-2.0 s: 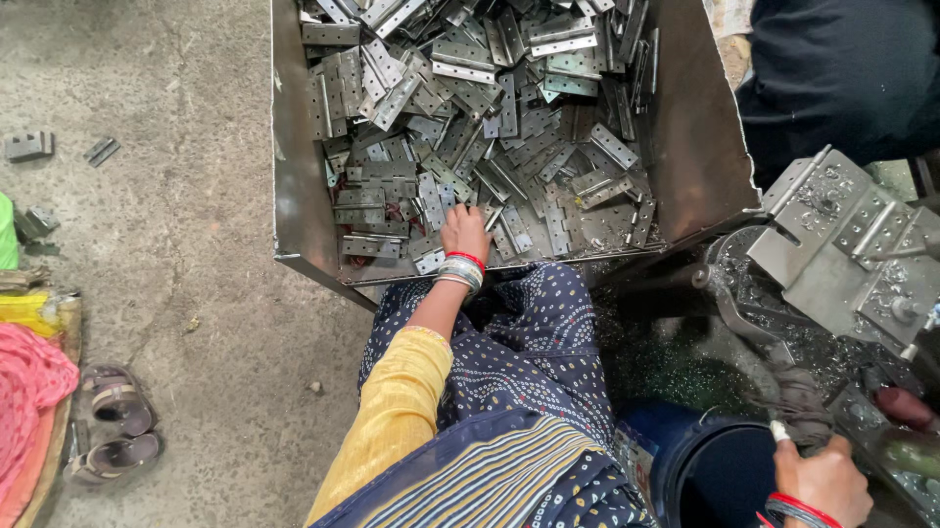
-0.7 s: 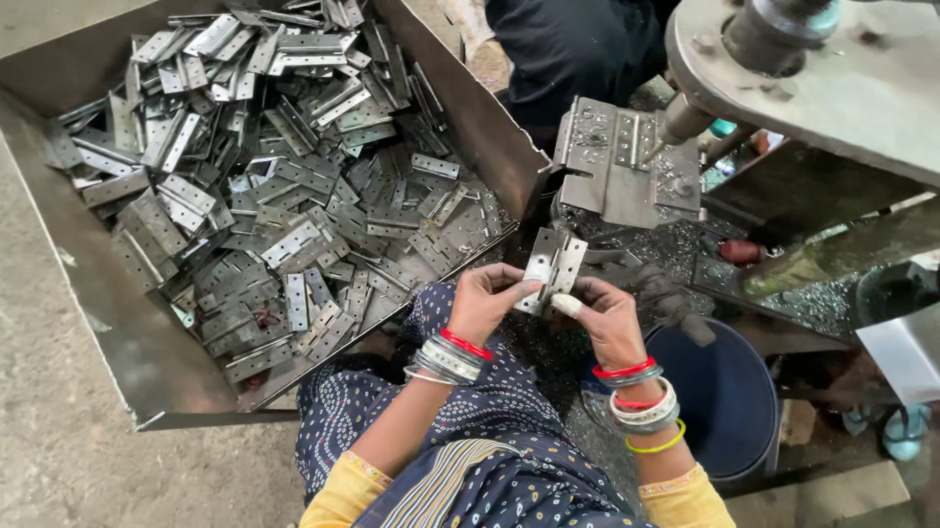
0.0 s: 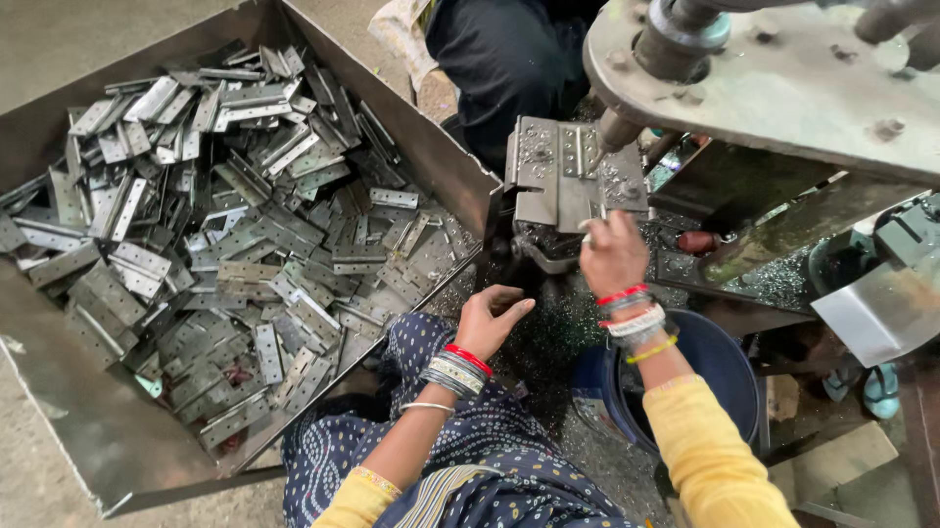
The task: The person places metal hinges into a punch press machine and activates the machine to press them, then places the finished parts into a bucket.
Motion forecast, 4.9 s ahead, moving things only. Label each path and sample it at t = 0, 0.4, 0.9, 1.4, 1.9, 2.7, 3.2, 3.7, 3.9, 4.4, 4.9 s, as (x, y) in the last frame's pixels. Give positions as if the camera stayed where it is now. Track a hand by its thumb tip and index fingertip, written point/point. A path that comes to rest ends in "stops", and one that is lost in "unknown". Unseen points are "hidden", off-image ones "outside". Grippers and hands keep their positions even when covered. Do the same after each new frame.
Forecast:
steel hinge with holes: (601, 214) (593, 206) (591, 201) (581, 197) (578, 183) (583, 173) (572, 163) (566, 159) stops
steel hinge with holes: (579, 151) (579, 151) (579, 151) (576, 150) (577, 140) (579, 127) hidden hidden hidden hidden hidden
cloth-wrapped press lever: hidden hidden hidden (630, 296) (610, 338) (612, 354) (621, 303) (612, 338) (621, 305) (623, 307) (616, 340)
left hand: (530, 303)/(520, 293) (557, 266)/(547, 258) (565, 251)/(562, 231) (582, 227)/(569, 197) (576, 218)/(566, 191) (579, 224)/(564, 189) (560, 215)/(563, 183) (584, 231)/(555, 183) (589, 221)/(558, 183) (588, 218)/(561, 174) (589, 223)/(565, 175)
right hand: (589, 238)/(590, 230) (568, 251)/(569, 248) (578, 261)/(575, 229) (638, 336)/(657, 307) (616, 368)/(633, 349) (615, 370)/(635, 343) (640, 343)/(651, 314) (626, 363)/(635, 341) (643, 341)/(653, 314) (640, 347)/(651, 318) (611, 369)/(641, 341)

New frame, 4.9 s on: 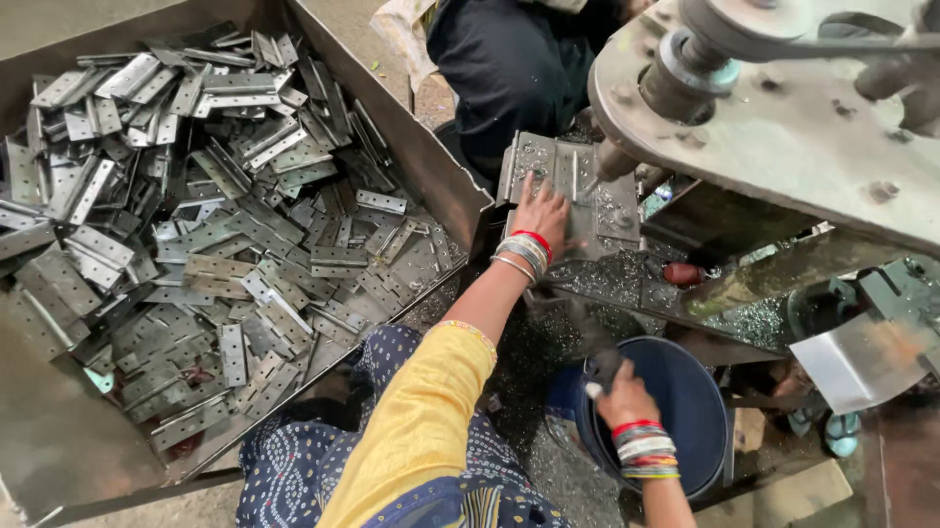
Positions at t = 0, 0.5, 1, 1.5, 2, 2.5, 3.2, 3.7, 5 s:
steel hinge with holes: (574, 176) (576, 241) (667, 274) (579, 243) (552, 237) stops
cloth-wrapped press lever: (602, 362) (616, 330) (629, 328) (605, 308) (585, 291) (600, 309) stops
left hand: (586, 246)/(566, 194) (561, 272)/(578, 256) (639, 253)/(637, 252) (496, 245)/(497, 252) (488, 279)/(498, 276) (506, 290)/(519, 283) (519, 295)/(531, 289) (520, 299)/(529, 297) (515, 284)/(526, 281)
right hand: (595, 390)/(626, 364) (608, 362)/(642, 333) (683, 312)/(702, 285) (576, 263)/(569, 248) (577, 302)/(590, 276) (600, 331)/(623, 304) stops

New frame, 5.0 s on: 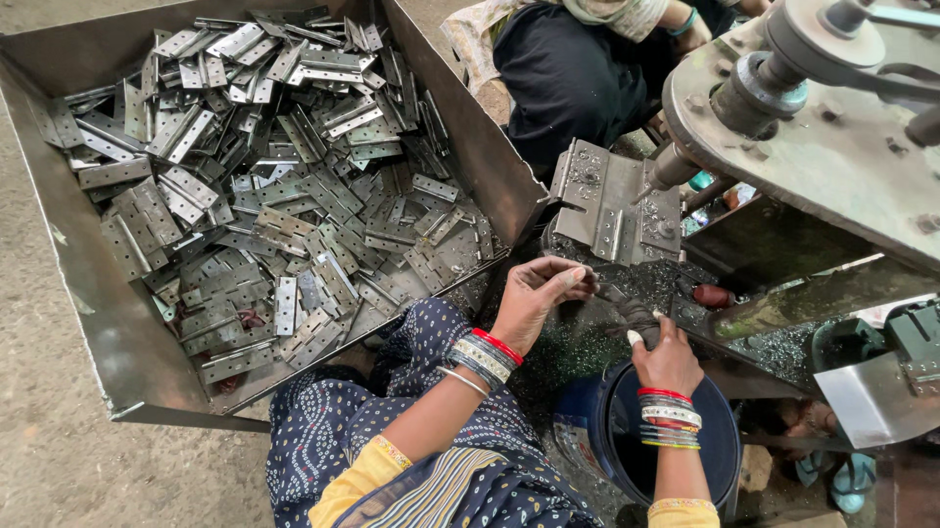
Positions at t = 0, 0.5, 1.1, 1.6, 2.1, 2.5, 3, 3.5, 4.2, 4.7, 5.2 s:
left hand: (576, 271)/(585, 270) (579, 277)/(585, 271) (571, 269)/(584, 273) (580, 272)/(592, 277) (577, 273)/(589, 277) (577, 273)/(590, 279) (576, 275)/(591, 279) (579, 282)/(592, 282) stops
right hand: (633, 335)/(661, 316) (632, 335)/(661, 315) (633, 335)/(662, 316) (632, 335)/(661, 316) (633, 335)/(662, 316) (632, 335)/(660, 316) (632, 316)/(659, 289) (603, 292)/(629, 266) (606, 290)/(634, 275) (624, 285)/(636, 277) (619, 293)/(636, 282)

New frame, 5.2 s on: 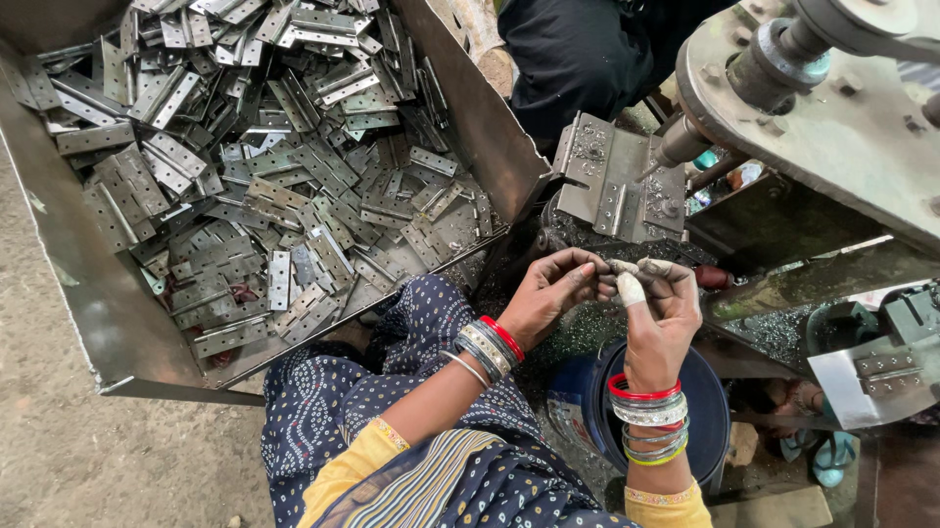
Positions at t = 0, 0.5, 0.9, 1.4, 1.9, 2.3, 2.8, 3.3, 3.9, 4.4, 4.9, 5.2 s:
steel hinge with holes: (618, 208) (618, 208) (618, 208) (627, 206) (624, 198) (624, 193) (621, 184) (618, 178) (617, 179) (624, 165) stops
steel hinge with holes: (307, 320) (307, 320) (307, 320) (307, 320) (307, 320) (307, 320) (307, 320) (307, 320) (307, 320) (307, 320) (287, 328) (274, 332)
cloth-wrapped press lever: hidden hidden (651, 310) (662, 305) (617, 347) (647, 323) (644, 337) (618, 350) (652, 315) (622, 343) (630, 330) (628, 315)
left hand: (588, 266)/(603, 267) (592, 269)/(603, 274) (605, 264)/(604, 240) (631, 231)/(628, 209) (627, 224)/(622, 206) (624, 219)/(622, 200) (620, 204)/(620, 187) (611, 213)/(613, 196) (628, 230)/(615, 194) (633, 217)/(621, 180) (442, 282)/(427, 267) (307, 330)/(274, 318)
right hand: (627, 278)/(645, 267) (631, 279)/(644, 267) (646, 332)/(679, 309) (646, 329)/(681, 307) (611, 369)/(641, 343) (632, 351)/(671, 320) (629, 358)/(673, 324) (605, 370)/(641, 350) (652, 353)/(678, 323) (624, 380)/(650, 355) (623, 359)/(656, 349) (629, 335)/(654, 322)

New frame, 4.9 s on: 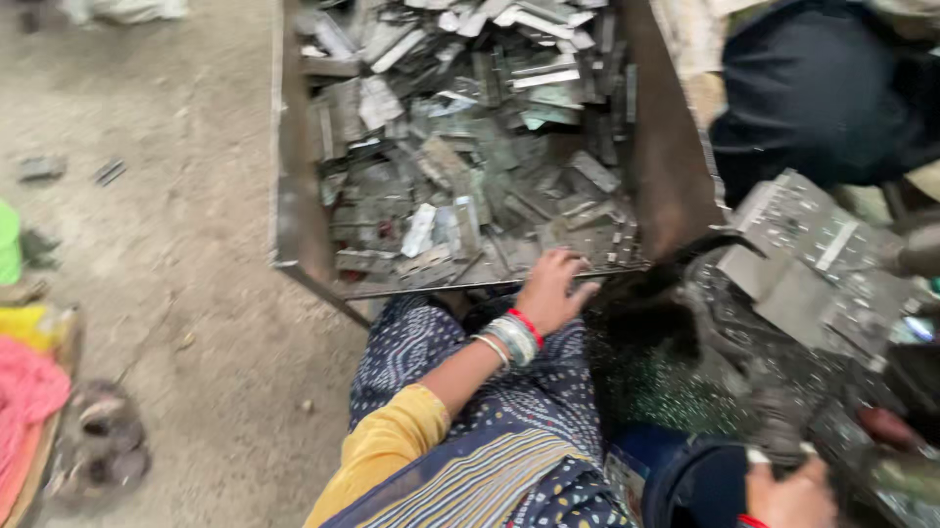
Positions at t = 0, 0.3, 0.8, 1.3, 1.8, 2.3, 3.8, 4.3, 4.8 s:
steel hinge with holes: (834, 246) (834, 246) (834, 246) (834, 246) (834, 246) (834, 246) (841, 235) (850, 233) (850, 228)
steel hinge with holes: (438, 271) (426, 271) (426, 271) (598, 315) (834, 324) (846, 309) (845, 291) (845, 286) (850, 282)
cloth-wrapped press lever: (778, 428) (785, 412) (783, 403) (758, 420) (813, 429) (856, 435) (785, 441) (737, 450) (767, 438)
left hand: (594, 288)/(585, 268) (453, 280)/(433, 258) (432, 268)/(431, 266) (582, 296)/(587, 301) (712, 337)/(711, 335) (827, 351)/(841, 304) (808, 341)/(828, 297) (811, 348)/(823, 290) (812, 356)/(827, 291)
right hand: (754, 455)/(802, 466) (774, 434)/(815, 435) (765, 397)/(815, 397) (586, 375)/(595, 327) (817, 353)/(830, 322) (826, 467)/(884, 460) (767, 481)/(800, 478) (726, 466)/(763, 469) (757, 476)/(787, 471)

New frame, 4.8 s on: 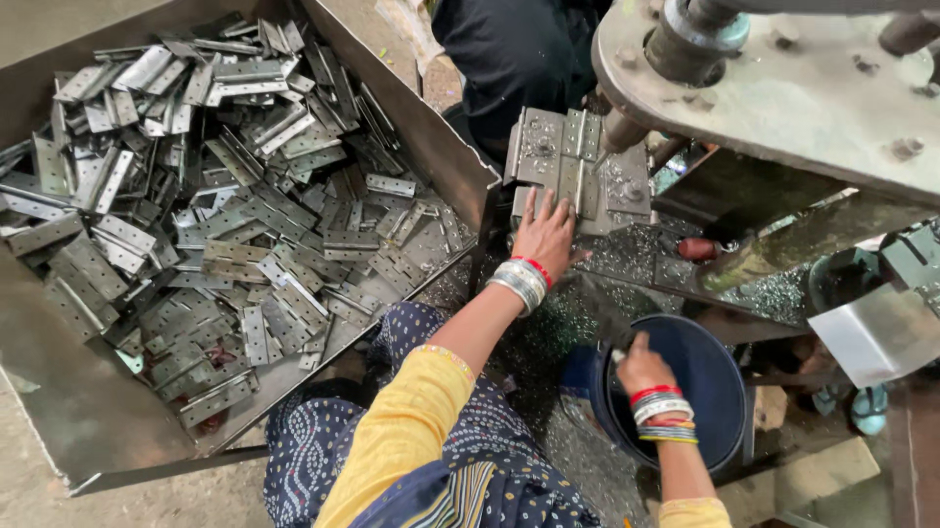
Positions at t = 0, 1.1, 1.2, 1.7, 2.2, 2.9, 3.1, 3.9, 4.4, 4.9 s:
steel hinge with holes: (579, 188) (575, 165) (580, 160) (576, 156) (579, 222) (604, 212) (585, 205) (576, 190) (575, 184) (573, 180)
cloth-wrapped press lever: (614, 329) (607, 345) (621, 323) (604, 352) (624, 306) hidden hidden (623, 319) (602, 344) (604, 343)
left hand: (590, 256)/(570, 203) (593, 230)/(569, 179) (597, 225)/(572, 174) (595, 219)/(571, 171) (573, 263)/(592, 253) (564, 209)/(555, 190) (562, 234)/(554, 220) (577, 223)/(570, 198) (576, 222)/(568, 196) (569, 217)/(564, 189)
right hand: (627, 360)/(643, 340) (621, 364)/(637, 342) (641, 364)/(653, 334) (613, 375)/(628, 357) (636, 345)/(654, 310) (629, 231)/(632, 206) (591, 233)/(584, 219) (626, 345)/(646, 328) (605, 366)/(626, 340) (611, 368)/(631, 340)

